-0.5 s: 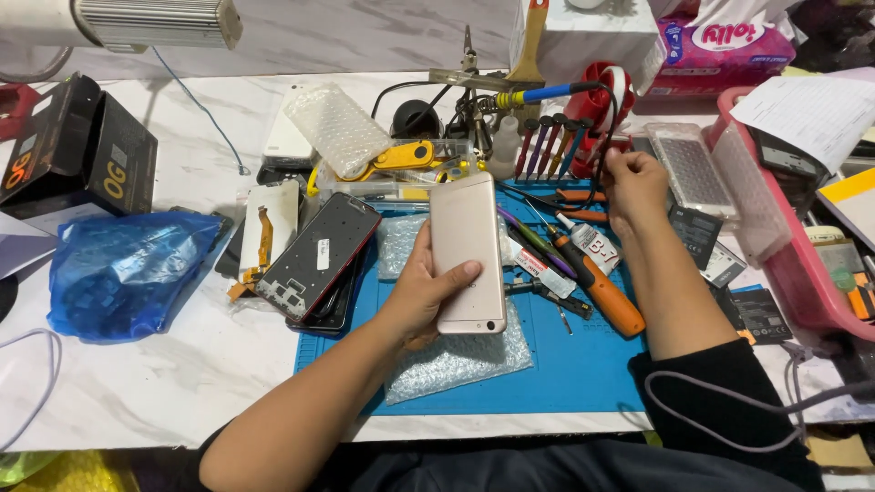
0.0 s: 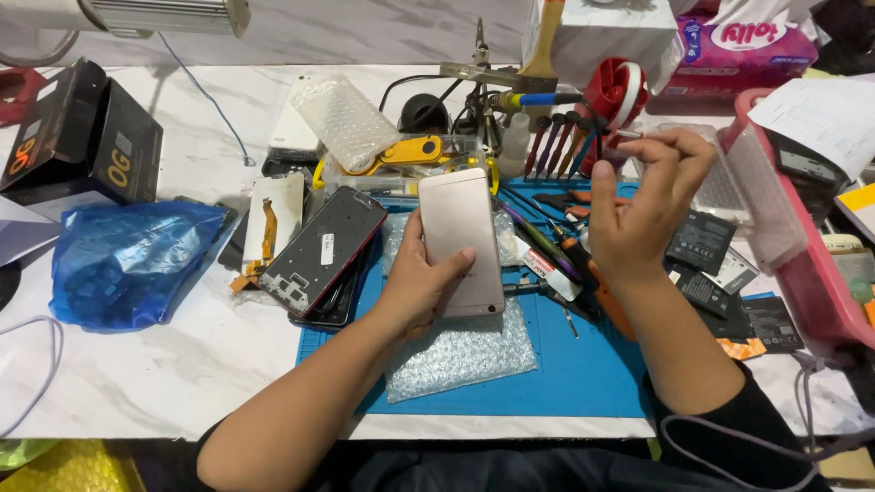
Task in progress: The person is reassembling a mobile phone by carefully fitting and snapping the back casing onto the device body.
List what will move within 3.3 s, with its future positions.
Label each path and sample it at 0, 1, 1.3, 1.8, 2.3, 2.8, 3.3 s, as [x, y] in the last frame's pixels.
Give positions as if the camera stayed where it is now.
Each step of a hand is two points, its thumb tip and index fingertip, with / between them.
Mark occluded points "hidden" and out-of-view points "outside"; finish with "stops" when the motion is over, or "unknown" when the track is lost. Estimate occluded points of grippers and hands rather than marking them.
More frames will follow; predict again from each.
rose-gold smartphone with white front: [461, 243] [458, 248] [450, 240] [470, 269] [475, 263] [483, 258] [480, 234]
left hand: [474, 250]/[433, 202] [494, 263]/[440, 199] [491, 264]/[438, 198] [491, 297]/[468, 234] [497, 285]/[473, 221] [491, 266]/[498, 265] [445, 230]/[448, 215]
right hand: [600, 158]/[625, 146] [494, 262]/[516, 273] [499, 262]/[516, 266] [493, 296]/[499, 292] [484, 253]/[508, 220] [491, 252]/[477, 260] [492, 237]/[486, 242]

